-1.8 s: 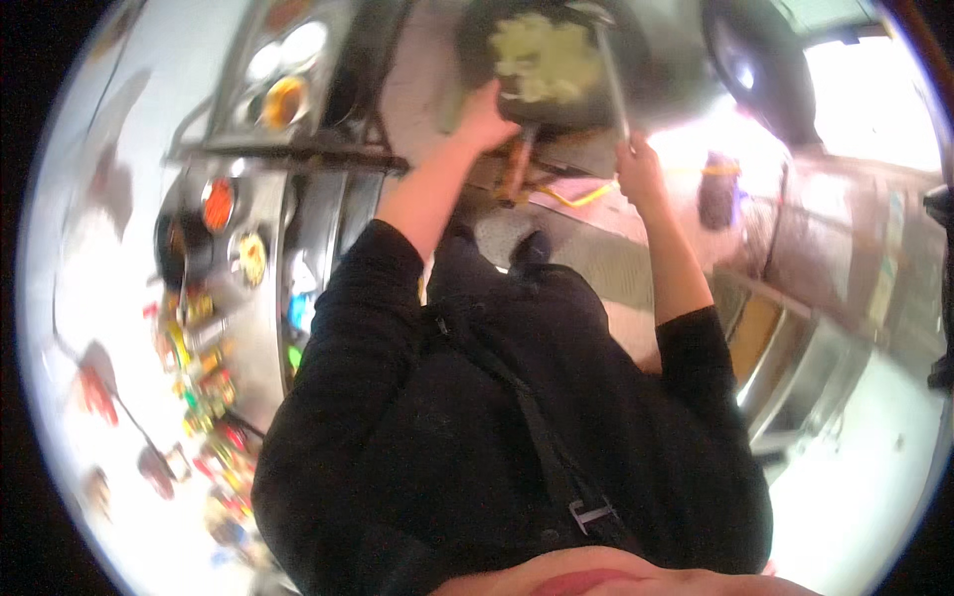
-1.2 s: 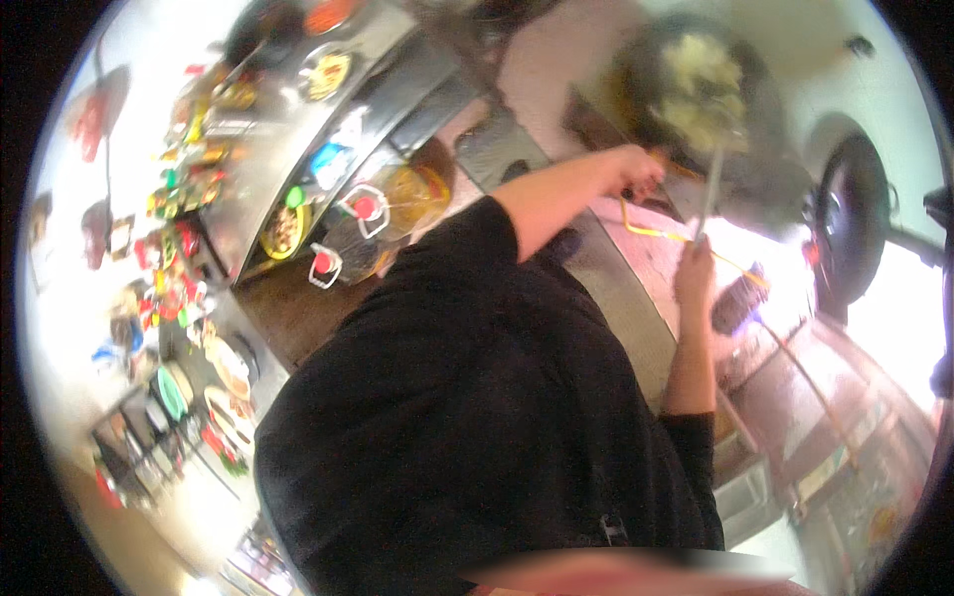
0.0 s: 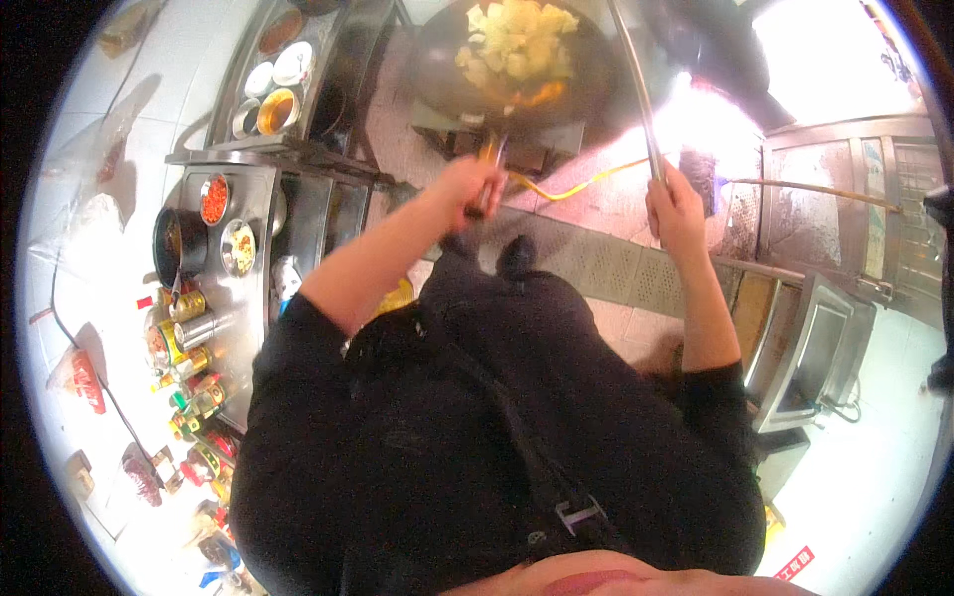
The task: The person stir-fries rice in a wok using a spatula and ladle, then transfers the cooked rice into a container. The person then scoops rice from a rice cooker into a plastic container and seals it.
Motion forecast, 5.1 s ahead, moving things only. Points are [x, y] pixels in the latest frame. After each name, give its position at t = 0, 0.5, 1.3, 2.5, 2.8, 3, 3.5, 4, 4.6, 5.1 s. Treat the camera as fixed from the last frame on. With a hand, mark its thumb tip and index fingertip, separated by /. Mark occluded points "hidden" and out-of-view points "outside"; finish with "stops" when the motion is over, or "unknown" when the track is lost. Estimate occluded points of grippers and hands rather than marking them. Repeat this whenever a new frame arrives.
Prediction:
long steel ladle: [638, 83] [602, 76] [554, 64] [551, 111] [551, 80] [584, 62] [617, 60] [610, 67] [546, 67] [542, 103]
left hand: [506, 153]/[503, 168] [508, 149]/[502, 158] [510, 142]/[505, 146] [509, 147]/[504, 149] [497, 158]/[490, 166] [502, 139]/[497, 149] [512, 139]/[506, 143] [513, 142]/[507, 150] [502, 153]/[497, 151] [502, 152]/[498, 153]
right hand: [647, 174]/[643, 156] [609, 154]/[600, 154] [576, 114]/[570, 127] [564, 167]/[569, 161] [578, 142]/[580, 130] [605, 127]/[606, 117] [641, 138]/[635, 125] [624, 142]/[617, 142] [556, 104]/[551, 112] [551, 164]/[555, 158]

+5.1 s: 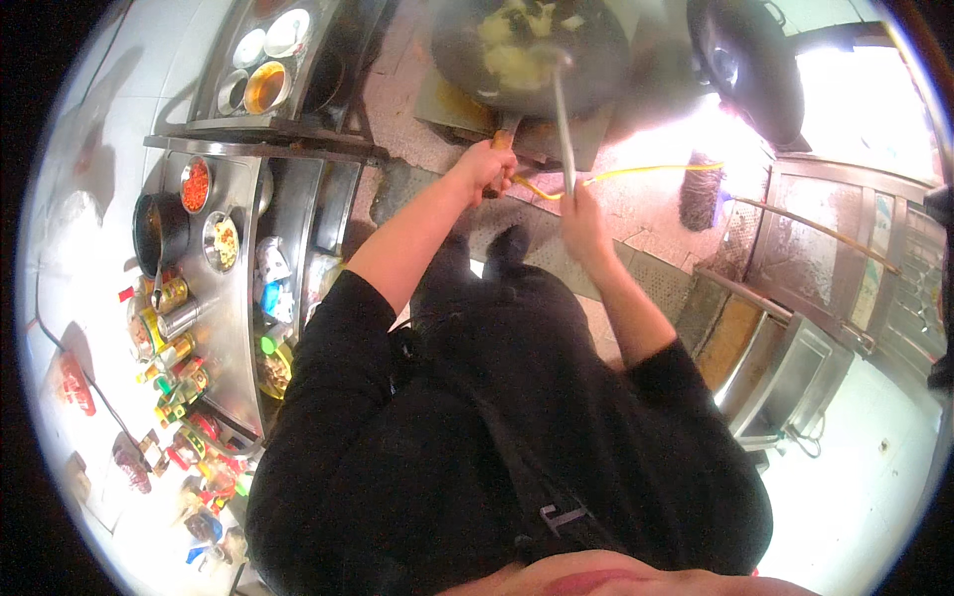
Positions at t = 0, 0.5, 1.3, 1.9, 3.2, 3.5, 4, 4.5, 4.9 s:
black wok with wooden handle: [529, 52] [518, 71] [535, 70] [533, 58] [524, 77] [527, 84] [540, 68] [531, 56] [528, 55]
long steel ladle: [563, 119] [610, 88] [669, 110] [586, 98] [623, 94] [656, 99] [665, 108] [602, 98] [564, 88]
left hand: [510, 163]/[506, 164] [514, 171]/[507, 182] [530, 185]/[523, 198] [526, 153]/[521, 156] [512, 183]/[506, 192] [516, 198]/[511, 207] [534, 171]/[529, 182] [516, 165]/[510, 165] [512, 165]/[506, 161]
right hand: [563, 190]/[567, 181] [622, 166]/[617, 160] [672, 197]/[664, 181] [591, 145]/[581, 152] [628, 168]/[628, 155] [657, 184]/[649, 177] [670, 192]/[661, 174] [597, 152]/[588, 156] [577, 133]/[569, 140]

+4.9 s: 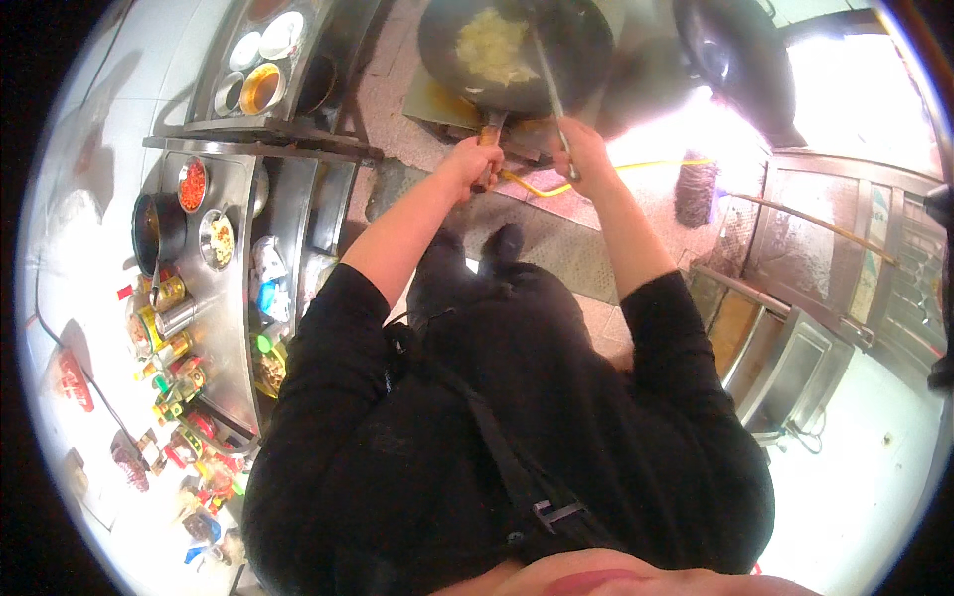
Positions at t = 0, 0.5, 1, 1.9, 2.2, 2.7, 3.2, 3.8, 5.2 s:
black wok with wooden handle: [514, 51] [511, 47] [506, 42] [495, 42] [495, 42] [495, 42] [495, 42] [524, 39] [514, 63]
long steel ladle: [549, 80] [541, 118] [567, 164] [236, 251] [236, 261] [236, 264] [364, 150] [545, 81] [630, 95]
left hand: [500, 159]/[495, 155] [508, 150]/[505, 154] [494, 175]/[495, 178] [239, 254]/[244, 250] [242, 247]/[248, 243] [241, 245]/[244, 242] [318, 224]/[322, 224] [502, 141]/[500, 143] [506, 173]/[500, 178]
right hand: [562, 125]/[554, 132] [549, 180]/[552, 174] [603, 238]/[600, 237] [287, 280]/[292, 266] [281, 291]/[281, 276] [273, 287]/[278, 284] [418, 252]/[403, 235] [572, 143]/[578, 119] [638, 187]/[630, 168]

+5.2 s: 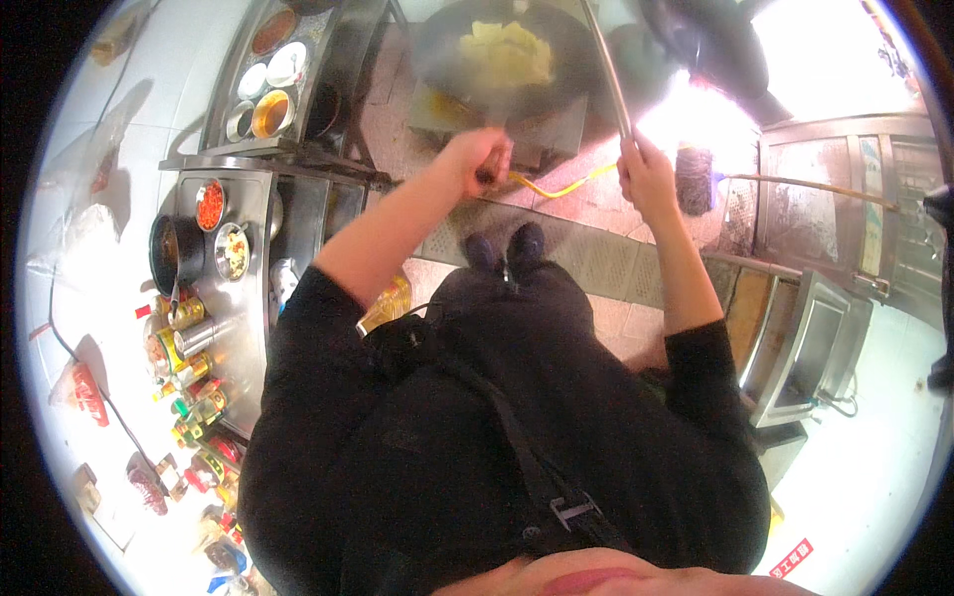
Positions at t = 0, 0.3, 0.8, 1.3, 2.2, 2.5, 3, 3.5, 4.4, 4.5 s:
long steel ladle: [608, 72] [638, 88] [605, 88] [578, 81] [553, 61] [537, 92] [511, 91] [603, 66] [603, 71] [595, 70]
left hand: [509, 155]/[504, 159] [503, 148]/[498, 157] [506, 157]/[501, 156] [491, 195]/[494, 200] [508, 135]/[517, 142] [510, 138]/[509, 144] [512, 146]/[507, 149] [495, 168]/[490, 175] stops
right hand: [630, 150]/[621, 138] [653, 164]/[639, 156] [610, 170]/[604, 155] [585, 146]/[582, 141] [560, 101]/[553, 109] [578, 142]/[580, 138] [546, 155]/[549, 138] [621, 145]/[622, 127] [609, 149]/[600, 149] [598, 145]/[591, 147]

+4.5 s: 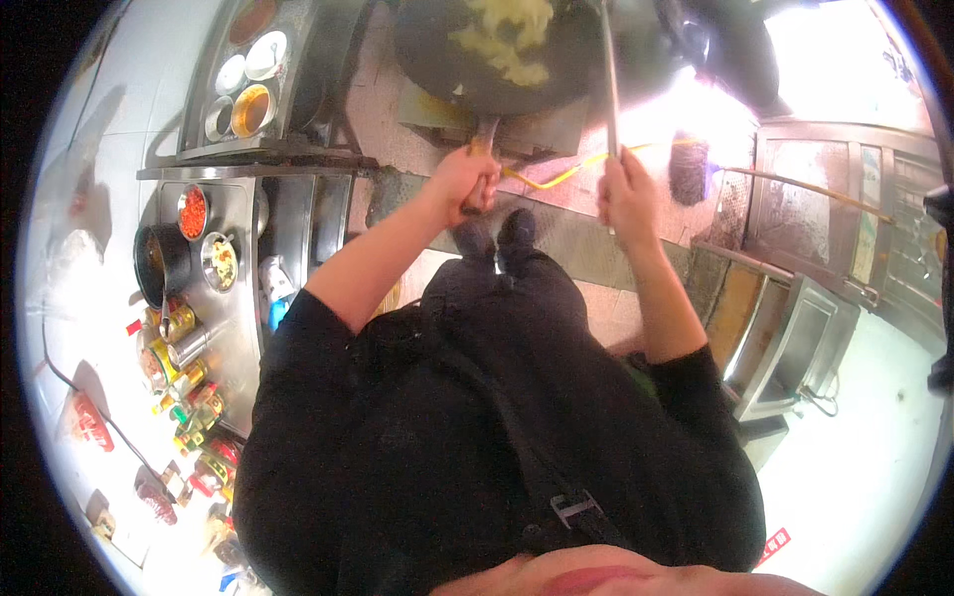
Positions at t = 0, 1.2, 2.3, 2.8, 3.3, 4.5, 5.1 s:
black wok with wooden handle: [498, 51] [498, 47] [383, 351] [405, 552] [474, 594] outside outside
long steel ladle: [610, 77] [507, 105] [463, 181] [371, 462] [445, 547] [443, 580] [375, 581]
left hand: [494, 167]/[488, 173] [503, 150]/[497, 154] [477, 386]/[469, 377] [493, 512]/[479, 502] [530, 546]/[524, 544] [479, 563]/[481, 562] [463, 573]/[465, 572]
right hand: [608, 159]/[599, 158] [536, 174]/[540, 161] [553, 236]/[531, 213] [472, 447]/[440, 435] [478, 534]/[465, 526] [430, 573]/[441, 569] [381, 573]/[384, 571]

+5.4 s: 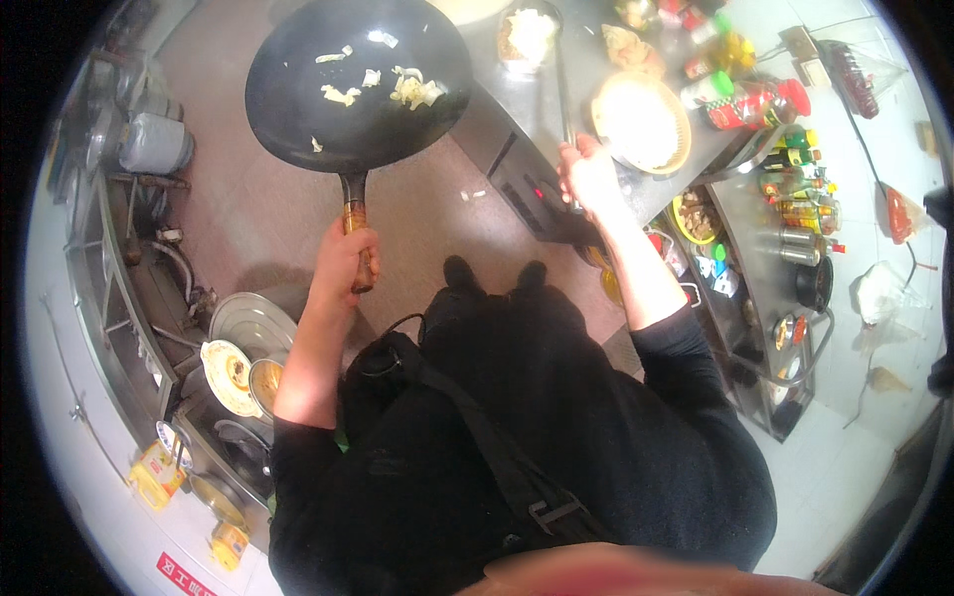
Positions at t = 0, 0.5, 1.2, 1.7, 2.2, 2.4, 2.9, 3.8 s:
black wok with wooden handle: [358, 83] [357, 82] [376, 48] [442, 4] outside outside outside [524, 7]
long steel ladle: [562, 86] [563, 73] [569, 79] [487, 2] outside [567, 47] [565, 44] [608, 71]
left hand: [373, 233]/[365, 228] [372, 220]/[367, 216] [393, 187]/[386, 183] [449, 150]/[439, 142] [464, 108]/[454, 103] [462, 108]/[455, 104] [480, 98]/[469, 95] [514, 97]/[490, 89]
right hand: [564, 148]/[561, 153] [567, 143]/[561, 134] [591, 169]/[590, 147] [550, 70]/[541, 37] [577, 79]/[560, 49] [619, 95]/[610, 71] [616, 108]/[604, 91] [651, 118]/[641, 92]

